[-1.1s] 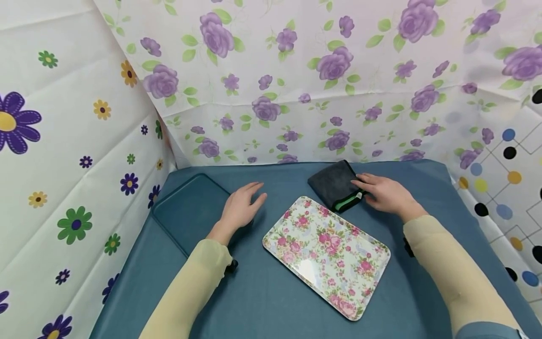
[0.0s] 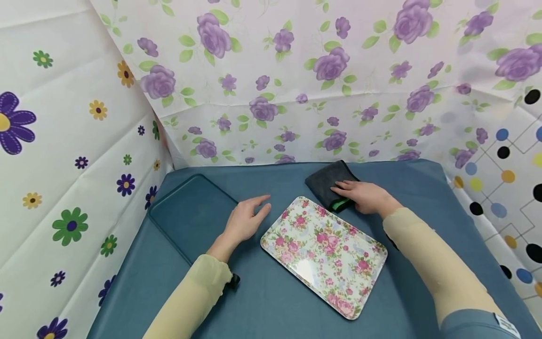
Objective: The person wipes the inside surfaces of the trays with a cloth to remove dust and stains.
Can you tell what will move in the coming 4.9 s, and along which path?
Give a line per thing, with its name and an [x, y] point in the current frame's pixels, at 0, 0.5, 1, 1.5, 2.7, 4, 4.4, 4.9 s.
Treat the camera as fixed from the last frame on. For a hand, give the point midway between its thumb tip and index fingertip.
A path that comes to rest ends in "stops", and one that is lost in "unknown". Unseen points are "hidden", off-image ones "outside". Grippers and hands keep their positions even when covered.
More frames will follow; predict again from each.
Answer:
white floral tray: [324, 256] [324, 256] [324, 256] [324, 256] [324, 256] [323, 255] [319, 254] [317, 244]
dark gray and green cloth: [334, 186] [334, 186] [334, 186] [333, 185] [350, 176] [363, 179] stops
left hand: [268, 199] [268, 201] [270, 202] [269, 202] [267, 238] [285, 265] [275, 253] [277, 236]
right hand: [339, 194] [335, 194] [332, 190] [333, 188] [358, 173] [371, 174] stops

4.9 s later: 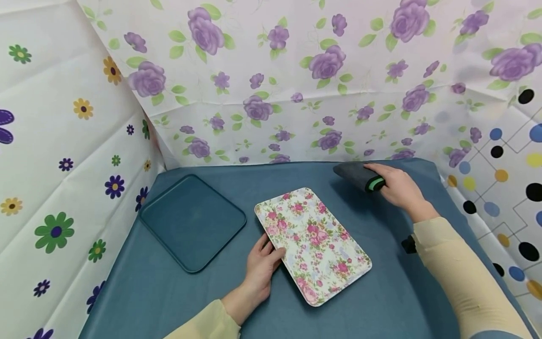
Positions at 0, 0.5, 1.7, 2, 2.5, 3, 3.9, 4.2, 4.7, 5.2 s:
white floral tray: [313, 245] [310, 240] [312, 202] [318, 201] [318, 198] [318, 198] [318, 200] [317, 200] stops
dark gray and green cloth: [360, 176] [361, 173] [363, 148] [344, 142] [314, 171] [309, 172] [311, 170] [319, 169] [331, 166] [333, 167]
left hand: [273, 238] [269, 226] [273, 190] [278, 187] [279, 185] [280, 187] [281, 190] [278, 189] stops
right hand: [368, 172] [368, 171] [361, 155] [347, 147] [303, 180] [291, 185] [297, 178] [301, 180] [307, 179] [312, 176]

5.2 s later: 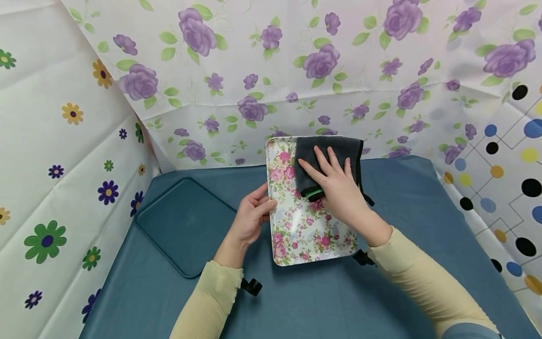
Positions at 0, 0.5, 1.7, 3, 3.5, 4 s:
dark gray and green cloth: [329, 168] [321, 169] [307, 174] hidden [329, 174] [329, 175]
right hand: [309, 177] [301, 181] [290, 187] unknown

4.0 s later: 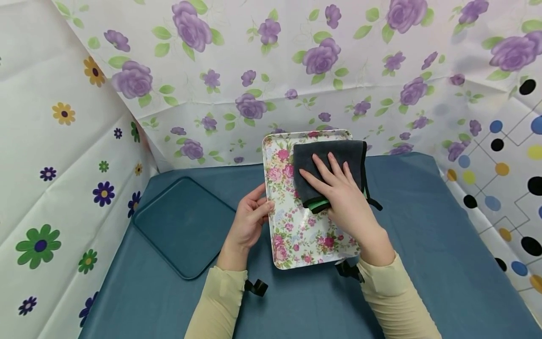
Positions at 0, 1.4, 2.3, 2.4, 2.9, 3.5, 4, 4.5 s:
dark gray and green cloth: [329, 174] [307, 183] [320, 178] [323, 178] [329, 177] [319, 182] [307, 188] [305, 188]
right hand: [312, 186] [294, 197] [304, 193] [307, 191] [312, 188] [303, 195] [294, 201] [293, 201]

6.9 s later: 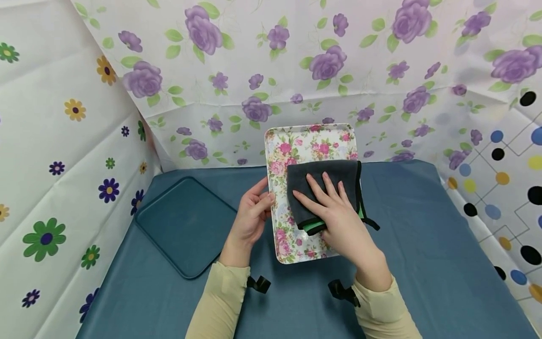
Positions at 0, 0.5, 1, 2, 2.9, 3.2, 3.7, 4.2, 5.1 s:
white floral tray: [314, 193] [316, 190] [316, 189] [312, 189] [311, 189] [311, 189] [311, 187] [312, 185] [312, 182]
dark gray and green cloth: [325, 194] [311, 199] [309, 201] hidden [334, 195] [334, 195] [327, 198] [317, 205] [311, 210]
right hand: [309, 208] [297, 214] [297, 214] unknown

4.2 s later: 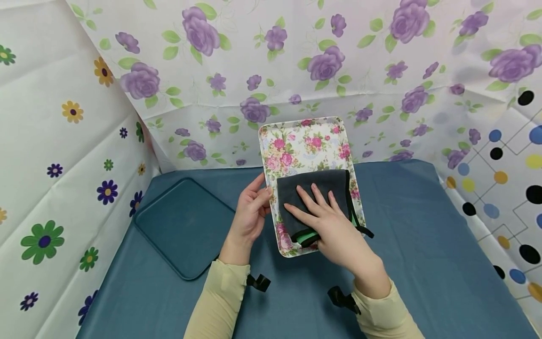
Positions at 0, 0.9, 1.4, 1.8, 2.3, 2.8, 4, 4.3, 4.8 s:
dark gray and green cloth: [316, 205] [311, 211] [318, 208] [323, 206] [330, 204] [330, 205] [305, 219] stops

